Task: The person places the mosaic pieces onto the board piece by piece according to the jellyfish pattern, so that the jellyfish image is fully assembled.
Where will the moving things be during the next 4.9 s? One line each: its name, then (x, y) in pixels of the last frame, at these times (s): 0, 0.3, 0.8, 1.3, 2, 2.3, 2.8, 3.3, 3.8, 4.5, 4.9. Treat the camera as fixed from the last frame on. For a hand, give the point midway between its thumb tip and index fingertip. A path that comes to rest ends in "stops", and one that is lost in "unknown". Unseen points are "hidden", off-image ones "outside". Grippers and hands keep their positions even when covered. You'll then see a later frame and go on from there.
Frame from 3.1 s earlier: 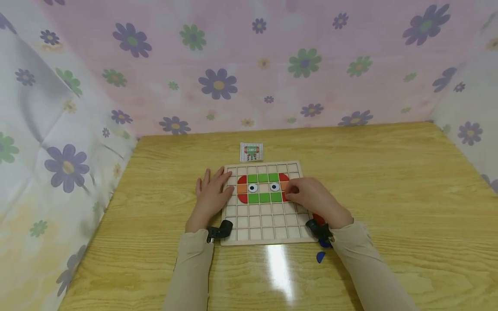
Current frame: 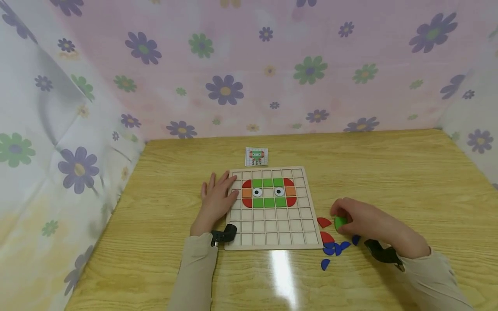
green square tile: (340, 223) (340, 217) (334, 209) (321, 199) (301, 201) (287, 208) (272, 210) stops
right hand: (339, 223) (339, 220) (332, 213) (317, 205) (295, 206) (284, 206) (272, 208) (271, 212) (272, 212) (306, 206) (323, 215)

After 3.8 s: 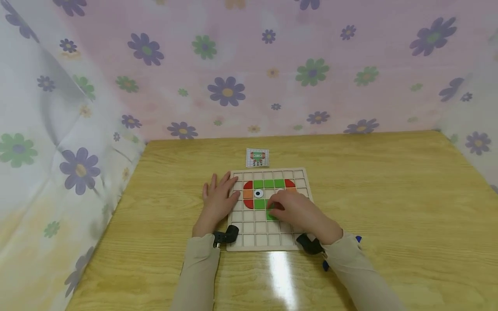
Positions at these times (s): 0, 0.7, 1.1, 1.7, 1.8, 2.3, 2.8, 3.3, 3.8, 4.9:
red quarter-circle tile: (325, 223) (325, 223) (325, 223) (324, 217) (324, 216) (322, 216) (313, 208) (302, 206) (292, 207) (282, 212)
right hand: (274, 213) (307, 207) (325, 216) (325, 222) (325, 221) (325, 219) (314, 212) (305, 208) (291, 210) (282, 214)

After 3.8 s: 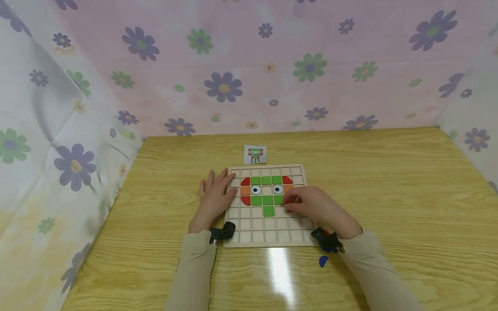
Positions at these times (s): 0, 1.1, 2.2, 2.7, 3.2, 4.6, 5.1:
red quarter-circle tile: (289, 204) (279, 209) stops
right hand: (288, 207) (280, 211) (285, 207) (300, 207) (315, 222) (327, 228) (326, 227)

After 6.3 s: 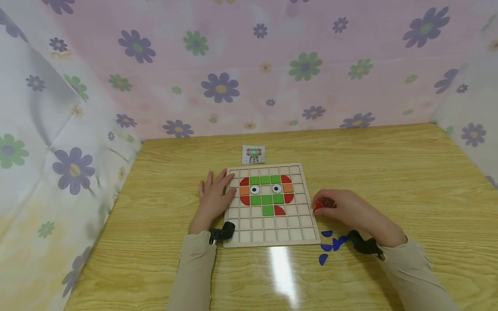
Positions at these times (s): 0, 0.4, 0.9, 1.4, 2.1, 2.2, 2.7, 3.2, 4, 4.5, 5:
red quarter-circle tile: (319, 206) (314, 203) (300, 210) (284, 210) (277, 207) (273, 206) (262, 208) (256, 208) stops
right hand: (319, 211) (313, 206) (299, 208) (285, 208) (278, 207) (275, 208) (265, 208) (257, 206) (259, 210) (260, 210) (269, 200)

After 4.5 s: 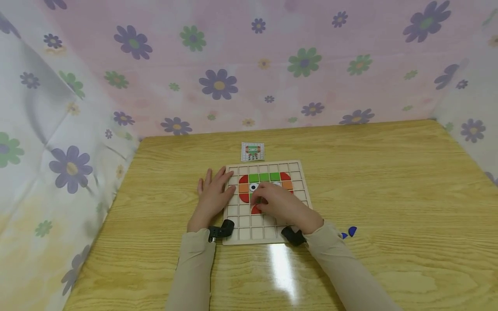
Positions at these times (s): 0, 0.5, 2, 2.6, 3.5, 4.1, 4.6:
right hand: (259, 207) (268, 198) (290, 201) (305, 210) (332, 218) (346, 225) (351, 223)

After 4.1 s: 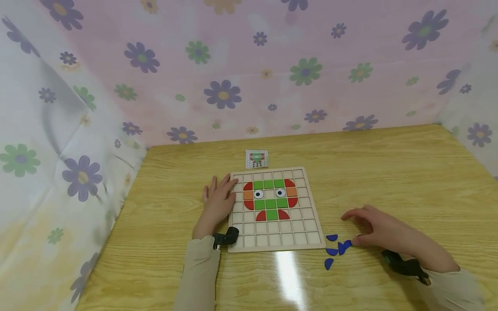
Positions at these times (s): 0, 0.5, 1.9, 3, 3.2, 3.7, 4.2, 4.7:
blue semicircle tile: (360, 234) (360, 231) (356, 226) (350, 225) (349, 222) (343, 217) (322, 218) (301, 218)
right hand: (351, 231) (356, 229) (357, 229) (353, 228) (352, 223) (343, 220) (322, 221) (303, 220)

